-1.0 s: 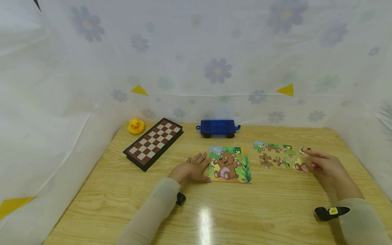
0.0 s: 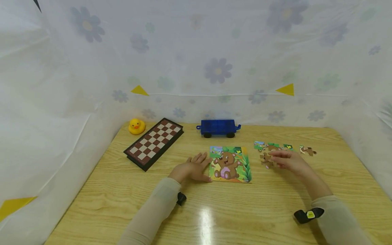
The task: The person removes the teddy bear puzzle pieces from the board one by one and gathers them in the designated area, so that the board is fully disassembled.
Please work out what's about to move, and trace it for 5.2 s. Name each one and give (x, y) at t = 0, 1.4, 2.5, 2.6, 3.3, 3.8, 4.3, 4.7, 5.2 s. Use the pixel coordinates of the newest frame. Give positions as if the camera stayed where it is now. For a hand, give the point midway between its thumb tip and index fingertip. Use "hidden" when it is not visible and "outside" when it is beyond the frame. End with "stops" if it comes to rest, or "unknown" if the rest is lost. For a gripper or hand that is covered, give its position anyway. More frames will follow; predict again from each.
puzzle piece with pink bear belly and brown foot: (230, 174) (230, 174) (230, 172) (231, 172) (230, 172) (230, 172) (234, 171) (241, 168) (265, 165)
right hand: (272, 156) (235, 166) (234, 168) (234, 168) (233, 168) (233, 167) (238, 165) (246, 163) (270, 160)

